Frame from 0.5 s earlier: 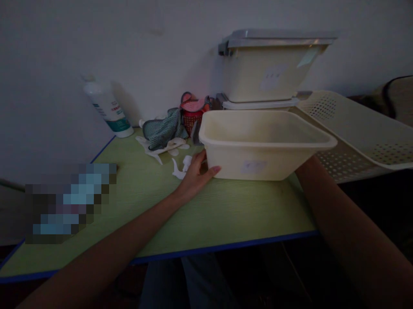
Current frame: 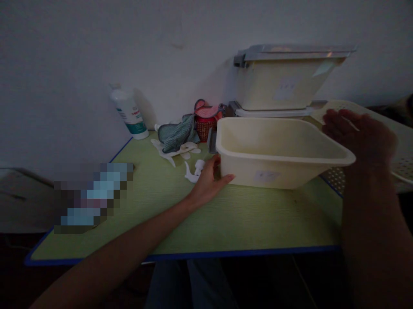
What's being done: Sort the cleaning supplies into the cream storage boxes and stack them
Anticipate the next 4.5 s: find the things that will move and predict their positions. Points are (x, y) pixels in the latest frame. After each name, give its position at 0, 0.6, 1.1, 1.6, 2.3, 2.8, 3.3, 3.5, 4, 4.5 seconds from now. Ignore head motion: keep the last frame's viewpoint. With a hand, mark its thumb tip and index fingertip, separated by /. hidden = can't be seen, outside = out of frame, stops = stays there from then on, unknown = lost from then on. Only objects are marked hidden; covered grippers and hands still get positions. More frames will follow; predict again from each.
grey-green cloth: (177, 135) (177, 135) (187, 134) (168, 103) (199, 141) stops
pink cloth with dark trim: (208, 110) (208, 110) (208, 110) (208, 110) (208, 110) (212, 110) (190, 123) (173, 133) (177, 161) (169, 184)
white rubber glove: (170, 152) (170, 152) (182, 150) (172, 142) (157, 141) stops
left hand: (233, 176)/(225, 158) (185, 141)/(187, 131) (183, 146)/(181, 141) (162, 121)/(160, 115) (201, 134)/(208, 118) (207, 120)/(208, 116) unknown
right hand: (361, 121)/(341, 114) (198, 203)/(192, 200) (183, 190)/(183, 192) (181, 194)/(179, 194) (181, 193)/(181, 194) (182, 193)/(182, 191) (182, 189)/(180, 184) (183, 186)/(180, 174) (188, 183)/(181, 174) (186, 186)/(175, 170)

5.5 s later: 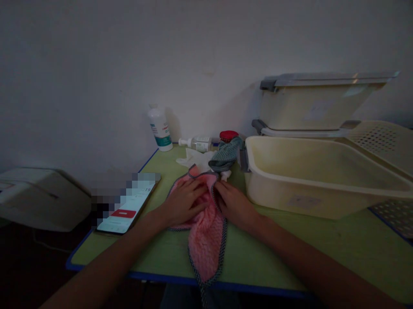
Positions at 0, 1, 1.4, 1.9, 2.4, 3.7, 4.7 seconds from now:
pink cloth with dark trim: (203, 221) (203, 237) (206, 215) (202, 215) (204, 224) (207, 239) (205, 233)
white spray trigger nozzle: (225, 176) (202, 173) (194, 163) (197, 165) stops
left hand: (208, 203)/(209, 193) (211, 215)/(208, 211) (210, 200)/(207, 187) (211, 207)/(211, 181) (198, 222)/(205, 195) (196, 207)/(194, 185) (188, 238)/(195, 208)
right hand: (218, 196)/(209, 190) (206, 189)/(198, 186) (195, 167)/(187, 161) (225, 252)/(220, 212) (243, 261)/(234, 222) (211, 205)/(218, 183) (208, 250)/(208, 211)

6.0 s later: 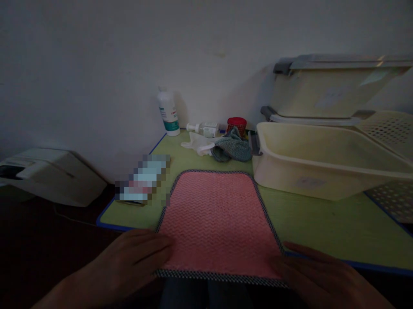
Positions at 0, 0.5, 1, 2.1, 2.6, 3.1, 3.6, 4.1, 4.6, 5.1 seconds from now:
pink cloth with dark trim: (218, 223) (217, 207) (215, 204) (214, 200) (217, 197) (212, 198) (215, 199) (218, 198) (227, 189) (214, 194)
right hand: (308, 277)/(259, 255) (300, 216)/(278, 205) (255, 186)/(238, 178) (246, 180)/(234, 172) (209, 198)/(202, 180) (210, 208)/(213, 182) (235, 225)/(228, 192) (271, 214)/(253, 210) (292, 186)/(281, 182) (259, 185)/(244, 184)

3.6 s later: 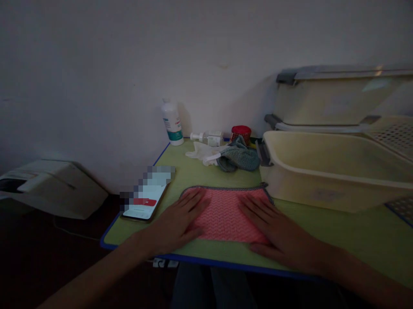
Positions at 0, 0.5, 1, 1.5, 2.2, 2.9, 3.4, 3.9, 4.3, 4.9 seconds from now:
pink cloth with dark trim: (225, 214) (228, 213) (241, 207) (225, 209) (224, 208) (224, 210) stops
left hand: (203, 228)/(210, 200) (186, 223)/(194, 212) (180, 199)/(184, 198) (182, 198)/(186, 190) (173, 228)/(185, 233) (170, 236)/(186, 235) (177, 239)/(184, 239) (175, 240)/(184, 246) (185, 219)/(186, 223) (201, 212)/(214, 201)
right hand: (248, 243)/(238, 205) (289, 231)/(268, 227) (312, 203)/(300, 199) (273, 200)/(256, 198) (287, 227)/(271, 229) (290, 228)/(272, 229) (290, 230)/(273, 231) (290, 229)/(272, 228) (294, 235)/(273, 230) (292, 235)/(267, 225)

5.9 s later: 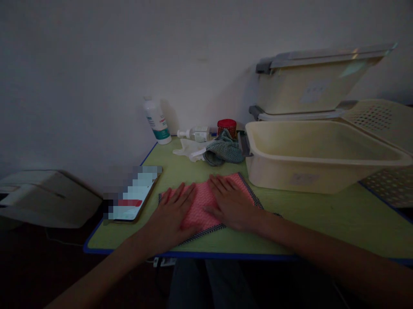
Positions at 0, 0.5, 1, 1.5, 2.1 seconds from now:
left hand: (201, 224)/(197, 190) (198, 224)/(197, 189) (239, 219)/(250, 204) (246, 223)/(257, 204) (249, 233)/(245, 225)
right hand: (201, 208)/(207, 182) (232, 201)/(226, 182) (259, 227)/(263, 224) (267, 226)/(260, 227) (256, 219)/(250, 225)

